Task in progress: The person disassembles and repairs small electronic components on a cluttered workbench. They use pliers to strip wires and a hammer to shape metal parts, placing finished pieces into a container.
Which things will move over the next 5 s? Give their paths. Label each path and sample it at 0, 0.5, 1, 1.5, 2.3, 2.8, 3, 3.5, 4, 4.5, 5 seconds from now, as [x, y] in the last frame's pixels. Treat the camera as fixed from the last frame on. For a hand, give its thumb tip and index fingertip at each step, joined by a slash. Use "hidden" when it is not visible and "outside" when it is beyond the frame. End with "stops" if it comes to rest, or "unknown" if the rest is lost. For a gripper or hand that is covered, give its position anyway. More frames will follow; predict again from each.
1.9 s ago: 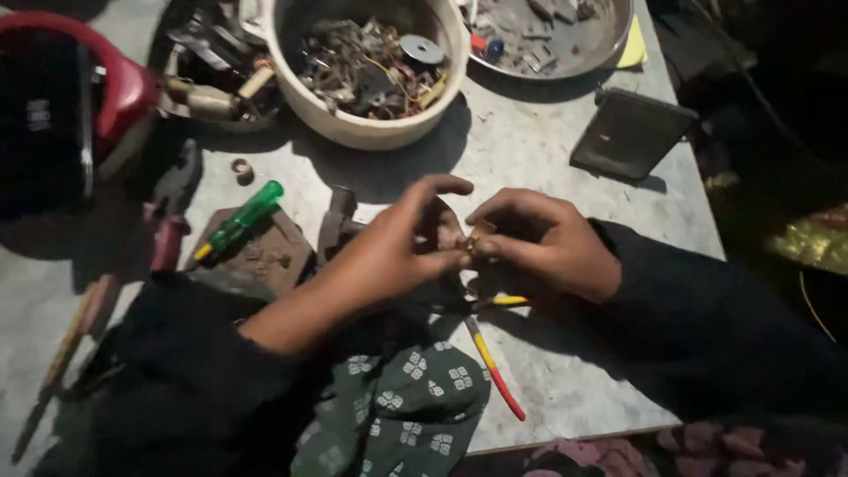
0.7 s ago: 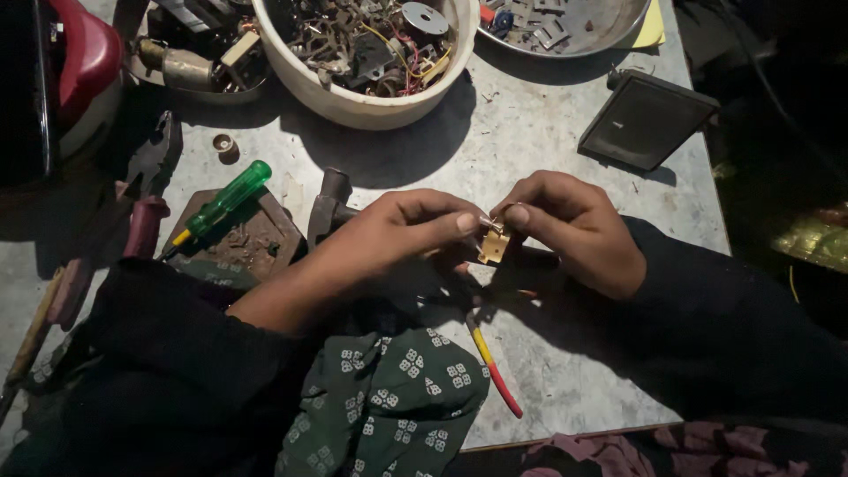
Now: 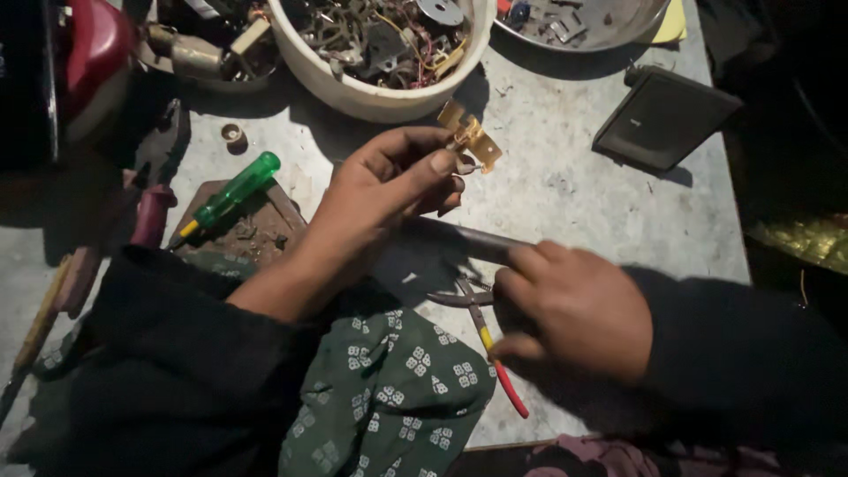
small cutting pliers with yellow and red handles: [482, 318] [496, 311] [524, 283] [506, 235] [494, 239] [473, 236] [465, 251] [452, 242] [469, 231] [465, 236] [471, 240]
small brass and plastic component: [470, 138] [482, 142] [468, 136] [468, 174] [465, 204] [427, 209] [421, 216] [392, 226] [415, 233] [423, 240] [420, 245]
left hand: [439, 157]/[450, 140] [457, 159]/[464, 140] [450, 161]/[461, 142] [448, 186]/[460, 185] [443, 218]/[445, 194] [423, 236]/[435, 216] [417, 244]/[424, 216] [391, 241]/[401, 210] [417, 253]/[434, 225] [431, 256]/[442, 235] [425, 255]/[433, 232]
right hand: [507, 356]/[514, 291] [529, 360]/[507, 285] [538, 317]/[515, 260] [497, 254]/[496, 210] [492, 269]/[476, 226] [474, 266]/[461, 235] [464, 279]/[444, 230] [454, 257]/[434, 197] [467, 236]/[452, 186] [468, 243]/[450, 204] [471, 259]/[463, 226]

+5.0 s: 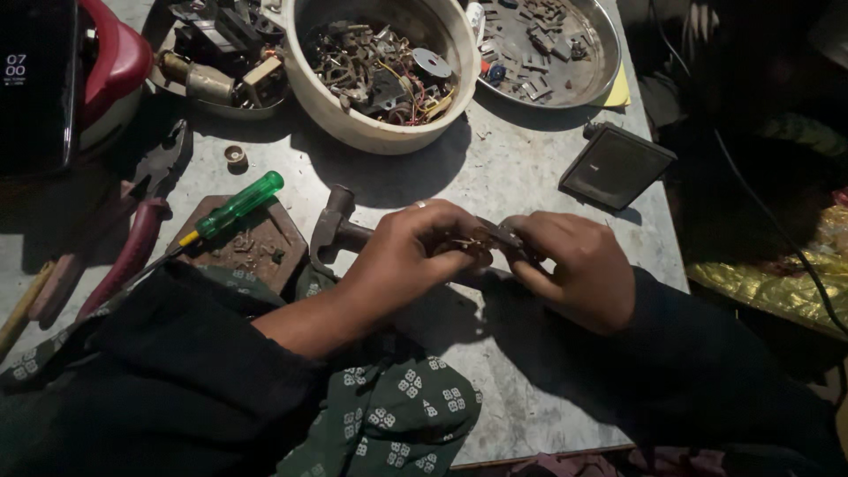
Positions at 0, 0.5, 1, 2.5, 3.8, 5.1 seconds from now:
small cutting pliers with yellow and red handles: [517, 244] [514, 247] [510, 246] [511, 284] [536, 236] [489, 327]
small brass and plastic component: [470, 245] [476, 242] [473, 234] [472, 237] [469, 166] [456, 255]
left hand: [476, 255]/[484, 232] [470, 249]/[466, 232] [472, 249]/[468, 199] [466, 241]/[487, 220] [455, 184]/[484, 169] [431, 252]/[472, 228]
right hand: [515, 265]/[509, 229] [515, 267]/[507, 220] [510, 272]/[493, 246] [509, 309]/[496, 325] [520, 281]/[509, 248] [503, 388]/[480, 384]

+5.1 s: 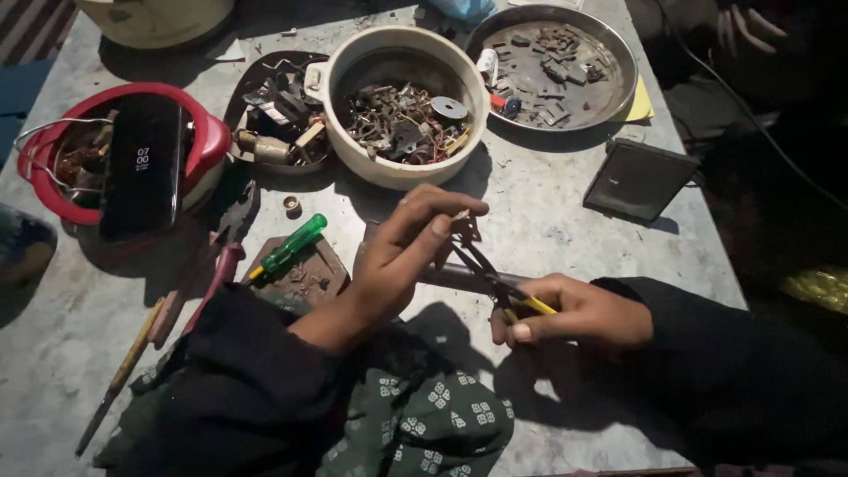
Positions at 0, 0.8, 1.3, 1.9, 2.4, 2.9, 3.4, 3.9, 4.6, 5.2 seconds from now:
small cutting pliers with yellow and red handles: [504, 289] [526, 255] [521, 251] [538, 233] [524, 235] [515, 252] [513, 250] [506, 246] [503, 250] [509, 244]
small brass and plastic component: [464, 227] [469, 220] [450, 217] [467, 229] [484, 240] [475, 235] [476, 248] [477, 252] [467, 259] [471, 242]
left hand: [444, 224]/[474, 208] [453, 221]/[446, 201] [430, 222]/[429, 199] [447, 231]/[456, 219] [465, 254]/[482, 242] [461, 254]/[478, 255] [467, 266]/[474, 284] [458, 256]/[482, 303] [448, 249]/[482, 274] [457, 266]/[480, 256]
right hand: [516, 332]/[502, 336] [539, 294]/[531, 243] [540, 283]/[540, 220] [555, 259]/[558, 198] [546, 249]/[545, 201] [519, 280]/[517, 241] [527, 279]/[529, 216] [524, 267]/[526, 202] [522, 280]/[516, 226] [527, 272]/[523, 218]

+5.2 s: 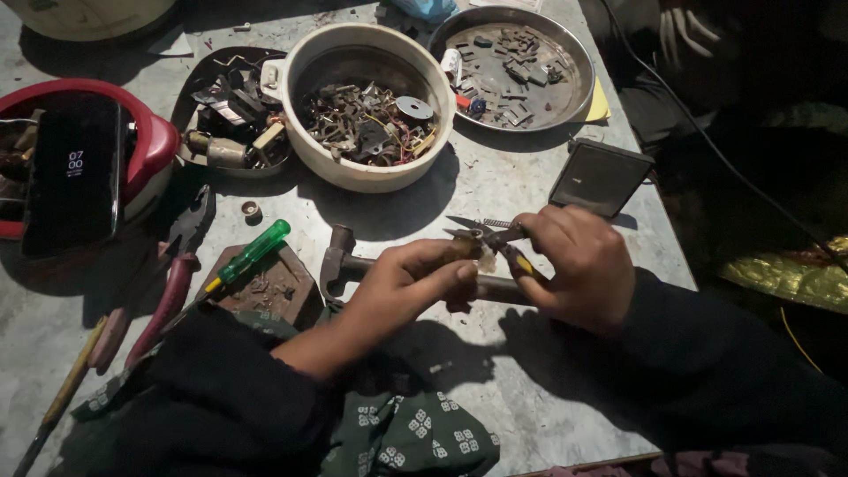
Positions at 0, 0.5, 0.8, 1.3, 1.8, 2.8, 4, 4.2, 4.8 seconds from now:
small cutting pliers with yellow and red handles: [506, 248] [493, 264] [504, 248] [504, 233] [509, 226] [518, 223] [515, 222] [528, 202] [525, 189]
small brass and plastic component: [473, 248] [463, 255] [472, 231] [467, 244] [474, 226] [488, 230] [485, 222] [494, 198] [508, 207]
left hand: [463, 270]/[480, 260] [458, 283]/[454, 282] [448, 257]/[461, 265] [431, 253]/[434, 286] [453, 268]/[442, 242] [442, 242]/[461, 235] outside outside [461, 221]/[483, 214]
right hand: [522, 272]/[519, 225] [496, 302]/[487, 287] [498, 286]/[489, 276] [514, 248]/[517, 212] [519, 253]/[520, 213] [518, 253]/[522, 218] [518, 260]/[520, 220] [519, 238]/[525, 212] [511, 235]/[506, 196]

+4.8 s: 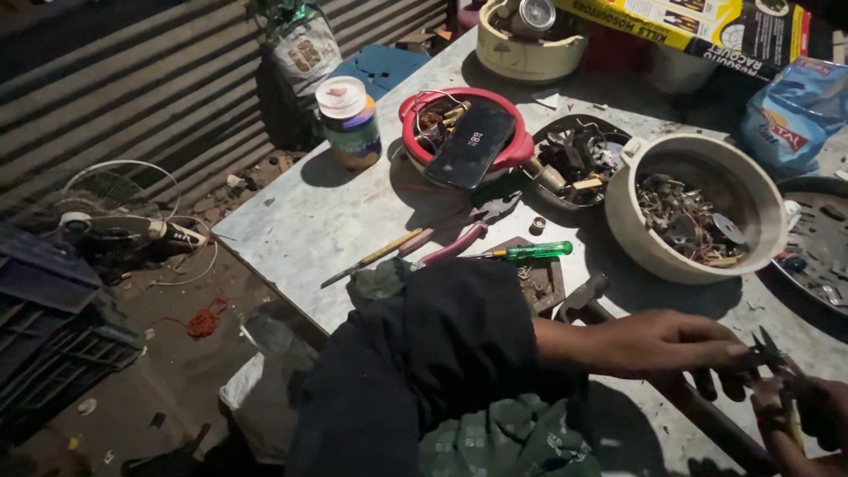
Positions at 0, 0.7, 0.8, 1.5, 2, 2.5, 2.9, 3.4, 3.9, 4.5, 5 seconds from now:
small cutting pliers with yellow and red handles: [787, 382] [759, 417] [755, 415] [798, 399] [737, 408] [760, 400] [759, 404] [753, 414] [757, 426] [769, 447] [774, 433]
small brass and plastic component: [765, 380] [729, 407] [726, 405] [720, 328] [709, 336] [701, 324] [702, 356] [695, 375] [695, 388] [689, 418] [707, 404]
left hand: [725, 353]/[743, 364] [707, 378]/[724, 409] [710, 374]/[726, 408] [704, 326]/[723, 328] [694, 338]/[701, 346] [684, 325]/[701, 327] [687, 345]/[703, 360] [684, 360]/[694, 381] [687, 369]/[687, 393] [690, 406]/[695, 429] [702, 384]/[708, 405]
right hand: [737, 411]/[755, 373] [757, 455]/[786, 412] [755, 454]/[782, 409] [763, 428]/[812, 407] [733, 461]/[756, 411] [742, 438]/[780, 401] [744, 435]/[789, 393] [757, 460]/[786, 400] [762, 454]/[789, 399] [783, 475]/[795, 417] [763, 447]/[812, 410]

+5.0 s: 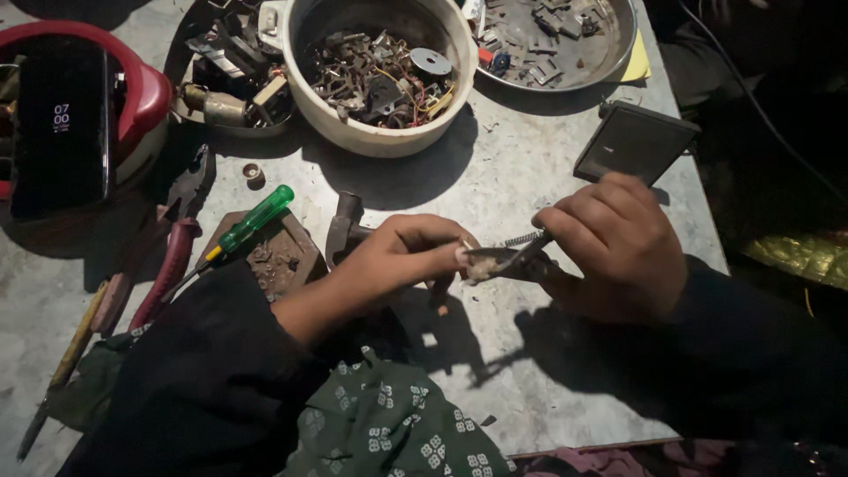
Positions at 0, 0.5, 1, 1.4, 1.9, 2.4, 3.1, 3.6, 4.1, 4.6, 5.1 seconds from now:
small cutting pliers with yellow and red handles: [531, 253] [515, 241] [517, 234] [516, 232] [505, 226] [505, 226] [500, 234] [505, 211] [476, 243] [476, 222] [476, 222]
small brass and plastic component: [477, 265] [466, 228] [457, 224] [450, 210] [438, 192] [443, 193] [439, 197] [416, 170] [450, 207] [474, 246] [481, 235]
left hand: [463, 253]/[480, 262] [448, 224]/[470, 223] [438, 219]/[457, 206] [433, 215]/[440, 196] [421, 202]/[431, 190] [426, 209]/[433, 198] [418, 198]/[429, 190] [400, 178]/[412, 163] [430, 217]/[434, 199] [451, 250]/[458, 231] [466, 250]/[479, 242]
right hand: [532, 266]/[544, 218] [528, 273]/[531, 215] [529, 264]/[539, 205] [523, 268]/[526, 213] [504, 268]/[508, 218] [500, 265]/[498, 226] [506, 273]/[502, 285] [494, 255]/[514, 205] [479, 257]/[471, 199] [488, 266]/[483, 227] [492, 268]/[495, 223]

